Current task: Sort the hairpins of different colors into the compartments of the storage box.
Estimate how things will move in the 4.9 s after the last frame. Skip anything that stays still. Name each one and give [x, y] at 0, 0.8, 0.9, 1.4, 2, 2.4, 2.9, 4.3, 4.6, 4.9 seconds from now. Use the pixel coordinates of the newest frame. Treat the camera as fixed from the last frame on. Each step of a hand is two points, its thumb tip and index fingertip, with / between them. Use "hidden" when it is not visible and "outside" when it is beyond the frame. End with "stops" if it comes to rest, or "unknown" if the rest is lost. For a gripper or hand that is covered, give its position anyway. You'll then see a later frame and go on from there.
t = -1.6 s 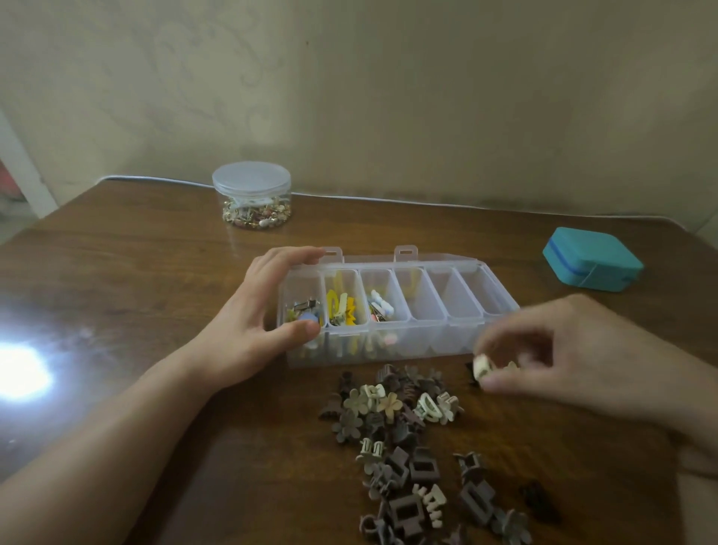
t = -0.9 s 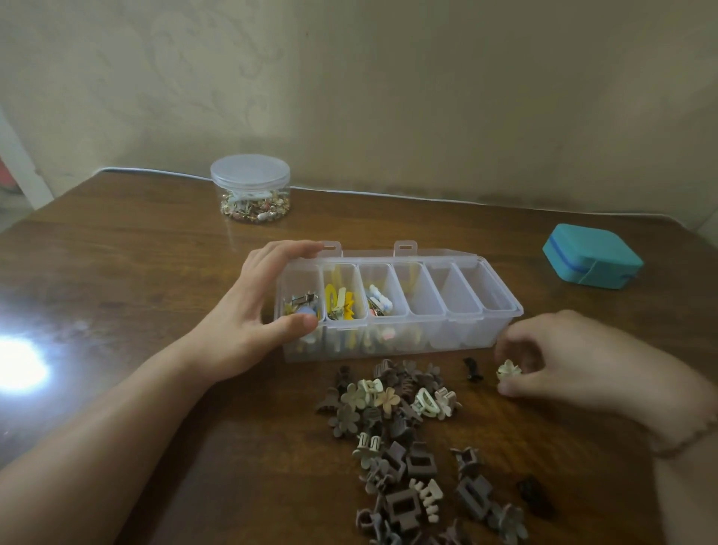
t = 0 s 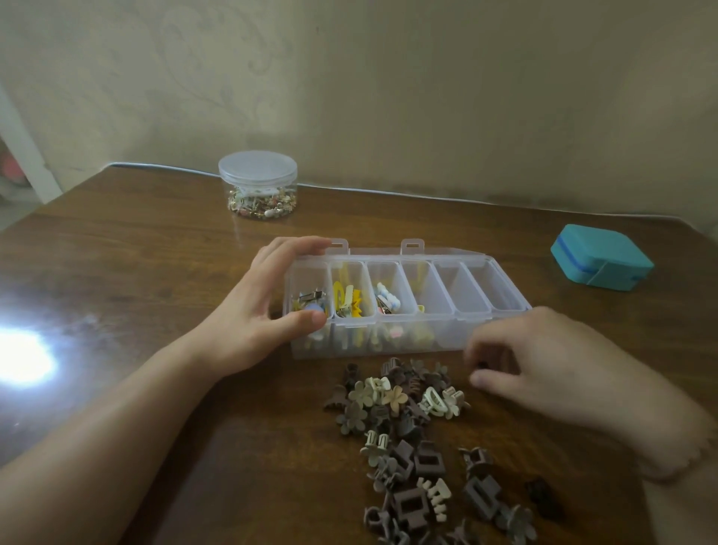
small taupe hair clip: [394, 369] [394, 369] [394, 369] [394, 369] [394, 369] [394, 369] [394, 369] hidden [422, 347] [420, 293]
right hand: [458, 372]/[455, 363] [433, 400]/[428, 373] [447, 400]/[445, 381] [435, 364]/[422, 352] [443, 308]/[434, 272] [415, 422]/[401, 377] [449, 303]/[444, 267] [419, 370]/[391, 369] [438, 352]/[416, 340] [448, 296]/[443, 275]

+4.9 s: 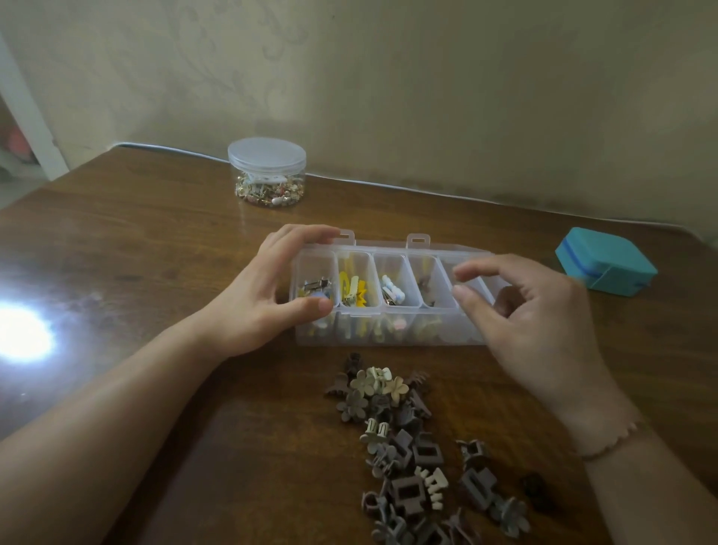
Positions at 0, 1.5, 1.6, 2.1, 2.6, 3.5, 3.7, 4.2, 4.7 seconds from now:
tan flower hair clip: [396, 389] [394, 389] [401, 343] [431, 290] stops
mauve brown hair clip: [418, 403] [418, 403] [418, 403] [418, 403] [442, 254] hidden hidden hidden hidden
cream D-shaped hair clip: [379, 376] [379, 376] [379, 376] [379, 376] [379, 376] [431, 256] [419, 272] stops
olive beige flower hair clip: [363, 382] [363, 382] [363, 382] [363, 382] [363, 382] [363, 382] [363, 382] [367, 385] [484, 267]
right hand: [454, 291]/[451, 269] [390, 392]/[382, 372] [406, 354]/[399, 338] [424, 413]/[389, 395] [444, 260]/[440, 244] [435, 258]/[434, 234] [441, 297]/[434, 279] [376, 377]/[357, 372] [488, 283]/[487, 267]

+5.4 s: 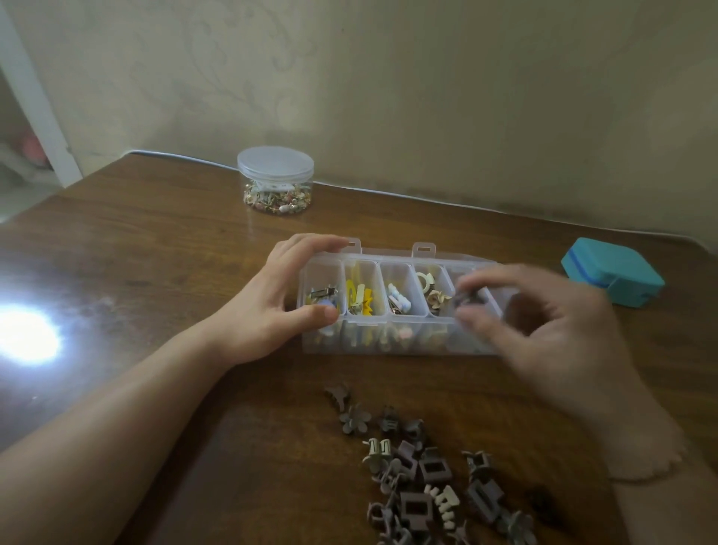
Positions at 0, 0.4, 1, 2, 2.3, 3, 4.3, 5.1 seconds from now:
brown curved claw clip: [339, 397] [339, 397] [493, 280] hidden hidden hidden hidden hidden
pale green flower claw clip: [377, 452] [377, 452] [377, 452] [377, 452] [377, 452] [377, 452] [495, 270] hidden
gray rectangular hair clip: [406, 456] [406, 456] [406, 456] [406, 456] [406, 456] [406, 456] [406, 456] [420, 444]
right hand: [458, 319]/[453, 284] [352, 393]/[337, 363] [495, 283]/[481, 266] [475, 324]/[457, 276] [400, 433]/[389, 417] [399, 425]/[357, 420] [503, 275]/[505, 262] [415, 422]/[388, 424]

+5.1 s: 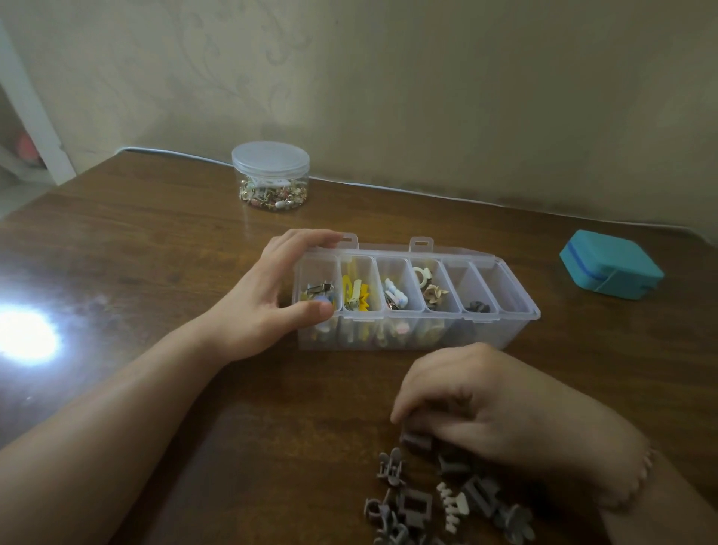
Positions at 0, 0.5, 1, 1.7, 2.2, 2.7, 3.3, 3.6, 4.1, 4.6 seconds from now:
gray rectangular hair clip: [416, 439] [468, 297] hidden hidden hidden hidden hidden hidden hidden hidden
small gray claw clip: [477, 458] [477, 458] [477, 458] [472, 372] hidden hidden hidden hidden hidden hidden
dark brown rectangular hair clip: [453, 464] [453, 464] [453, 464] [453, 464] [453, 464] [463, 393] hidden hidden hidden hidden
gray flower claw clip: [390, 466] [390, 466] [390, 466] [390, 466] [390, 466] [390, 466] [390, 466] [394, 463] [497, 293] hidden
left hand: [333, 302]/[344, 238] [332, 302]/[343, 239] [332, 303]/[341, 238] [340, 284]/[339, 234] stops
right hand: [411, 418]/[385, 420] [488, 285]/[477, 274] [468, 315]/[452, 301] [479, 369]/[467, 352] [473, 393]/[465, 377] [473, 400]/[451, 386] [436, 405]/[407, 385] [398, 456]/[358, 448] [491, 304]/[489, 272] [380, 523]/[344, 477]

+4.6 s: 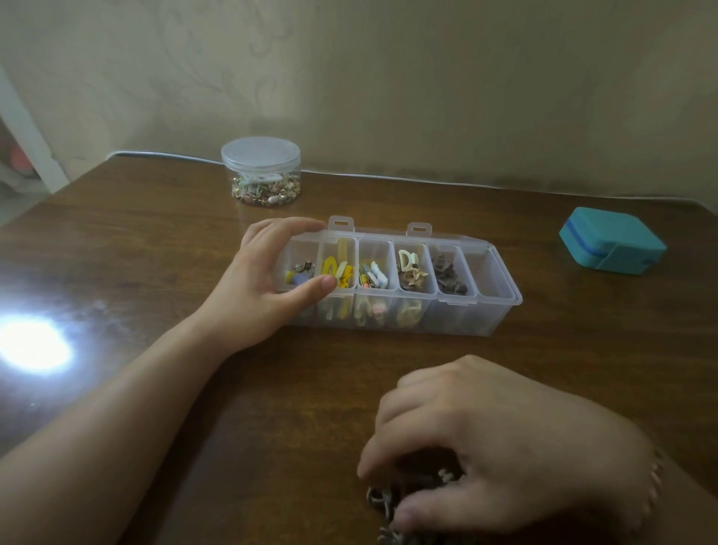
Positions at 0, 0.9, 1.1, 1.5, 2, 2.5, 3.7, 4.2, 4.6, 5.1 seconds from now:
brown rectangular hair clip: [421, 490] [421, 490] [434, 482] [477, 286] hidden hidden hidden hidden hidden hidden
cream beaded hair clip: [447, 476] [447, 476] [447, 476] [447, 476] [447, 476] [498, 283] hidden hidden hidden hidden
gray-green flower hair clip: [521, 502] [521, 502] [521, 502] [521, 502] [521, 502] [521, 502] [514, 497] [507, 262] hidden hidden
left hand: [332, 277]/[327, 221] [335, 280]/[330, 222] [335, 278]/[331, 223] [334, 280]/[332, 226] [332, 276]/[329, 229] [332, 278]/[331, 231] [333, 280]/[335, 238] stops
right hand: [380, 508]/[344, 465] [466, 327]/[450, 305] [432, 490]/[395, 461] [473, 304]/[456, 276] [450, 490]/[419, 428] [494, 273]/[488, 247] [519, 541]/[475, 482] [506, 262]/[519, 253] [532, 436]/[505, 396] [513, 415]/[503, 411]

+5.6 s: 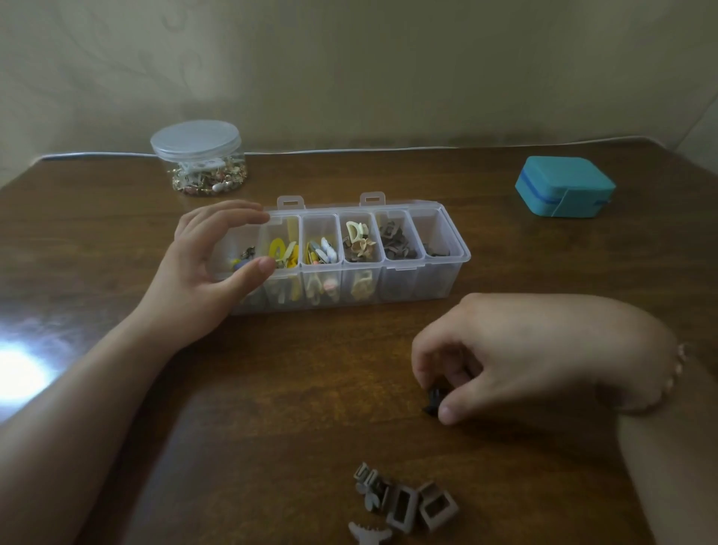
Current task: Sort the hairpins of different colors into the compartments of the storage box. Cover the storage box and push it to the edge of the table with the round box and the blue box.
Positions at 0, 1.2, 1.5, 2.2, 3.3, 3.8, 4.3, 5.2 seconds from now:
black claw clip: [436, 401] [425, 234] hidden hidden hidden hidden hidden hidden
taupe flower claw clip: [369, 485] [361, 462] [394, 253] [427, 239] hidden hidden hidden hidden
gray-brown rectangular hair clip: [402, 507] [402, 507] [402, 507] [398, 495] [430, 244] hidden hidden hidden
taupe rectangular hair clip: [436, 506] [436, 506] [436, 506] hidden [406, 401] [432, 244] hidden hidden
left hand: [272, 259]/[272, 219] [272, 257]/[272, 220] [273, 258]/[274, 218] [273, 257]/[271, 219] [272, 257]/[272, 219] [271, 257]/[272, 219] [273, 258]/[272, 218] [182, 198]/[216, 189]
right hand: [430, 421]/[411, 395] [343, 485]/[322, 453] [391, 275]/[382, 251] [395, 517]/[363, 469] [404, 435]/[369, 401] [456, 195]/[456, 173] [362, 458]/[341, 464] [445, 213]/[448, 175]

